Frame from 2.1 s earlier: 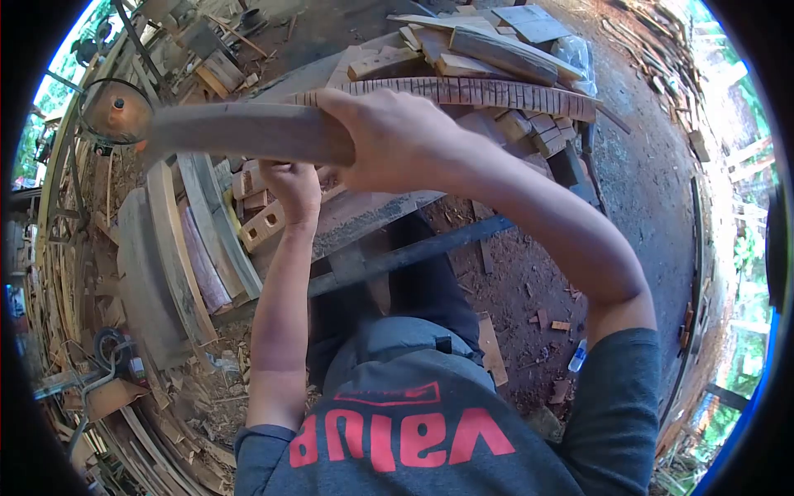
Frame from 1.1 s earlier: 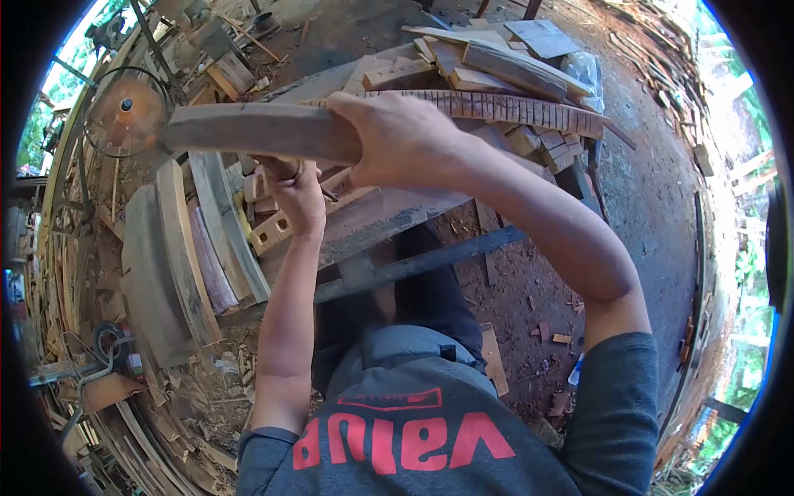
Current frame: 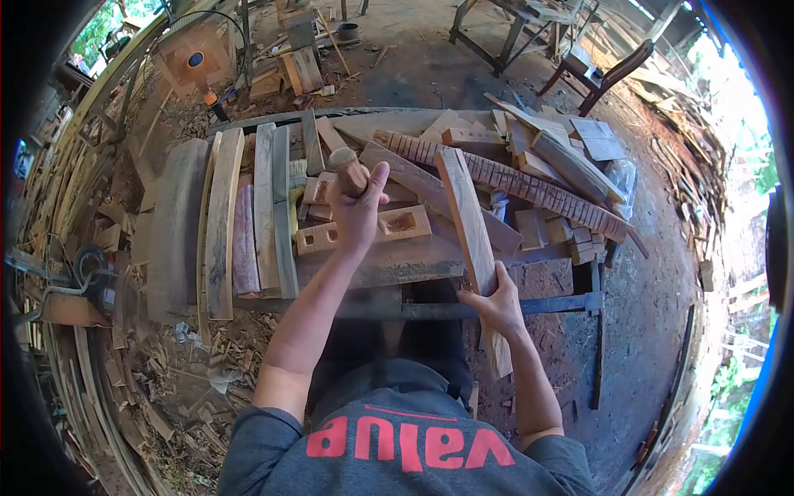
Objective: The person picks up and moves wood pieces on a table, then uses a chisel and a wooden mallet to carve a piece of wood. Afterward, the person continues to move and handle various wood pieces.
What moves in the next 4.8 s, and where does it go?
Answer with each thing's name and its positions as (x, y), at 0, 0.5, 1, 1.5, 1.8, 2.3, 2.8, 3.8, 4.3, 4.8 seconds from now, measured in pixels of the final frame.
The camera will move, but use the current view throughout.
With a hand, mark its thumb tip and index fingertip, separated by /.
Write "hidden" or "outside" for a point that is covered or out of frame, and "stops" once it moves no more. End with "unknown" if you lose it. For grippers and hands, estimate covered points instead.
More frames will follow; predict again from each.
long wooden slat mallet: (476, 252) (477, 232) (467, 245) (481, 163) (476, 164) (482, 176) (482, 176) (482, 176) (482, 176) (481, 169)
wooden-handled chisel: (355, 186) (387, 176) (378, 202) (369, 227) (369, 231) (472, 262) (543, 292) (367, 268) (315, 260) (384, 178)
wood block with square mortise holes: (370, 229) (370, 229) (370, 229) (370, 229) (379, 232) (501, 275) (603, 337) (473, 311) (430, 262) (423, 258)
left hand: (383, 165)/(372, 182) (413, 169)/(398, 167) (406, 189)/(395, 204) (385, 247)/(374, 215) (374, 260)/(369, 214) (480, 305)/(480, 266) (555, 313)/(550, 301) (392, 269)/(388, 262) (338, 252)/(337, 255) (417, 169)/(403, 166)
right hand: (462, 294)/(484, 273) (463, 276)/(479, 254) (456, 287)/(477, 263) (474, 189)/(497, 169) (477, 184)/(497, 160) (459, 331)/(471, 304) (584, 366)/(611, 341) (500, 325)/(471, 320) (456, 298)/(470, 284) (495, 223)/(516, 206)

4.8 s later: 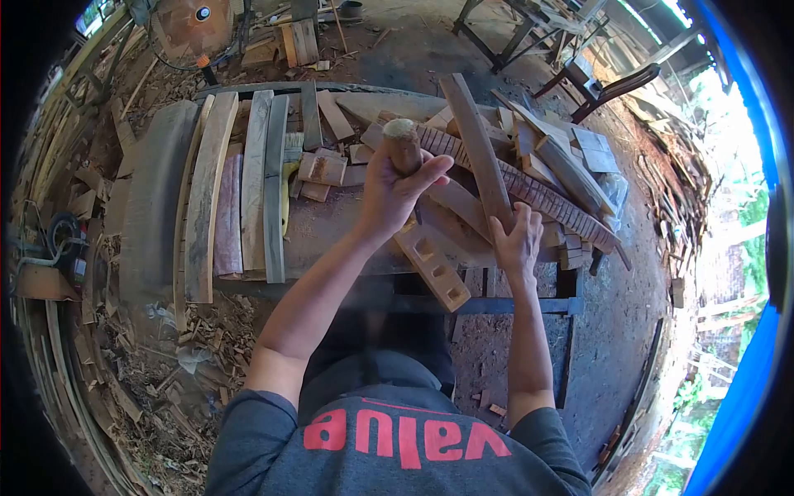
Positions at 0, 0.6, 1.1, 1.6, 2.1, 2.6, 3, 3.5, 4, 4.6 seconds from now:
long wooden slat mallet: (485, 165) (535, 179) (542, 230) (555, 273) (563, 286) (563, 286) (562, 283) (613, 326) (567, 305) (548, 294)
wooden-handled chisel: (406, 164) (422, 157) (411, 155) (419, 157) (436, 163) (444, 171) (446, 176) (471, 226) (472, 234) (476, 241)
left hand: (445, 159)/(427, 153) (458, 156)/(440, 154) (446, 147)/(429, 141) (452, 156)/(427, 137) (462, 165)/(456, 163) (468, 174)/(457, 170) (473, 179)/(459, 174) (494, 228)/(480, 216) (490, 243)/(484, 225) (496, 250)/(495, 234)
right hand: (496, 221)/(518, 207) (509, 233)/(523, 220) (507, 271)/(526, 260) (518, 310)/(543, 296) (517, 318)/(540, 313) (516, 318)/(539, 316) (514, 319)/(537, 314) (545, 340)/(582, 320) (526, 338)/(559, 316) (505, 341)/(536, 318)

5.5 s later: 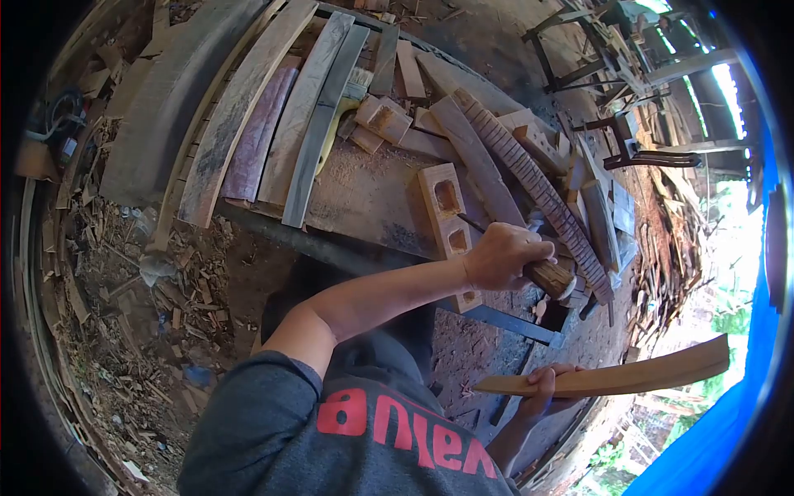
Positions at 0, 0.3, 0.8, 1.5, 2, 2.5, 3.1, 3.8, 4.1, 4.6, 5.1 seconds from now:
long wooden slat mallet: (602, 381) (621, 395) (636, 413) (630, 378) (624, 371) (631, 373) (567, 362) (539, 357) (603, 379) (605, 359) (617, 363)
wooden-handled chisel: (521, 260) (522, 254) (521, 245) (507, 238) (518, 249) (518, 247) (518, 234) (516, 237) (515, 241) (512, 269) (516, 257)
left hand: (534, 274)/(546, 259) (537, 268)/(543, 251) (535, 261)/(540, 242) (528, 251)/(528, 236) (537, 261)/(535, 247) (534, 260)/(537, 244) (538, 247)/(537, 227) (534, 250)/(535, 231) (532, 254)/(533, 235) (525, 283)/(535, 274) (533, 270)/(538, 255)
right hand: (547, 371)/(581, 362) (568, 379)/(599, 370) (580, 391)/(617, 382) (578, 367)/(608, 360) (573, 365)/(606, 358) (577, 368)/(614, 360) (541, 352)/(574, 336) (509, 350)/(540, 334) (537, 354)/(577, 347) (545, 355)/(585, 352) (558, 362)/(598, 358)

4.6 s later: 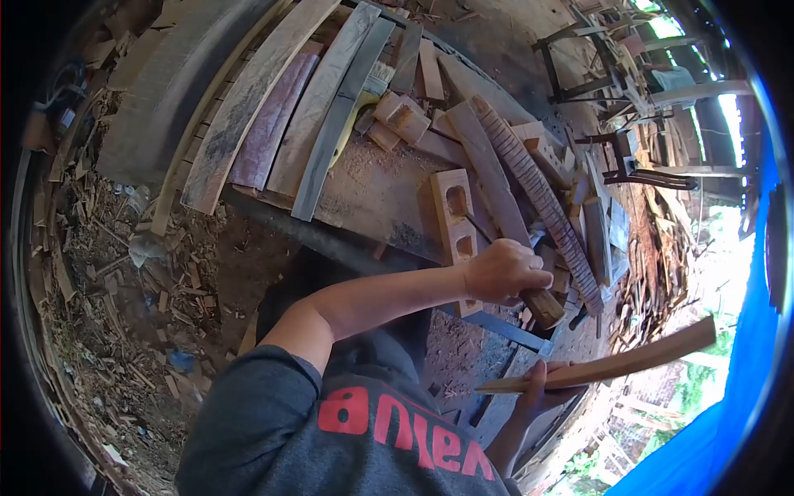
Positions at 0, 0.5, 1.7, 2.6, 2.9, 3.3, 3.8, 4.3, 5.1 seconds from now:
long wooden slat mallet: (598, 370) (609, 374) (605, 386) (636, 400) (621, 396) (557, 376) (595, 356) (613, 392) (607, 374)
wooden-handled chisel: (519, 279) (524, 267) (521, 271) (527, 252) (528, 252) (529, 256) (516, 259) (527, 269) (531, 278)
left hand: (529, 293)/(541, 285) (539, 282)/(546, 268) (532, 288)/(543, 275) (543, 267)/(547, 248) (544, 268)/(548, 249) (544, 270)/(547, 253) (526, 268)/(534, 255) (539, 281)/(548, 269) (537, 292)/(550, 281)
right hand: (542, 363)/(579, 362) (554, 370)/(591, 368) (556, 374)/(589, 372) (586, 379)/(621, 378) (555, 375)/(589, 372) (554, 368)/(575, 361) (543, 365)/(574, 357) (568, 379)/(600, 377) (565, 374)/(587, 367)

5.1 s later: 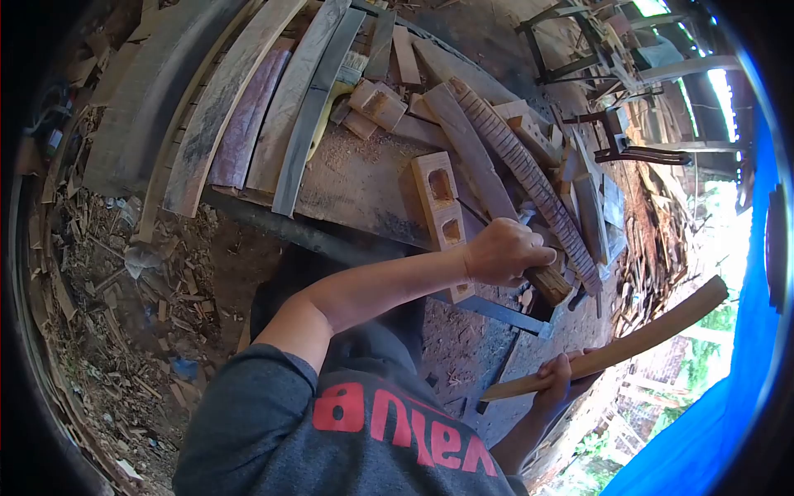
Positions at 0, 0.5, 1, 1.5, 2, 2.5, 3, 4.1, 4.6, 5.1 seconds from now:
long wooden slat mallet: (608, 355) (609, 347) (641, 392) (561, 348) (599, 332) (608, 360) (558, 305) (568, 361) (632, 357) (642, 368)
wooden-handled chisel: (521, 258) (514, 243) (517, 234) (517, 225) (514, 232) (512, 236) (505, 239) (508, 234) (512, 245) (511, 238)
left hand: (528, 272)/(540, 260) (527, 255)/(536, 243) (533, 246)/(535, 231) (536, 235)/(534, 218) (531, 244)/(529, 228) (528, 248)/(530, 231) (514, 246)/(518, 234) (526, 244)/(527, 230) (529, 259)/(536, 245) (527, 249)/(529, 234)
right hand: (563, 356)/(587, 349) (553, 354)/(583, 344) (599, 372)/(637, 359) (567, 344)/(603, 327) (548, 344)/(579, 333) (552, 345)/(579, 341) (507, 336)/(532, 324) (556, 349)/(595, 334) (571, 353)/(607, 350) (578, 361)/(616, 357)

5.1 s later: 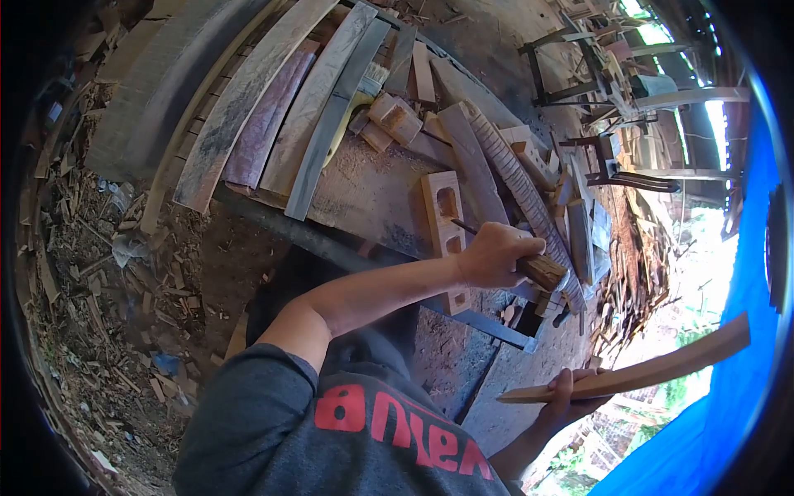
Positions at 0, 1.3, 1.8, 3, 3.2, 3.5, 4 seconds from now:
long wooden slat mallet: (627, 378) (632, 395) (609, 358) (627, 399) (558, 327) (549, 329) (593, 366)
right hand: (568, 372)/(602, 369) (579, 374)/(617, 365) (551, 359)/(588, 353) (577, 386)/(608, 372) (520, 361)/(548, 347) (514, 365)/(539, 356) (547, 370)/(571, 362)

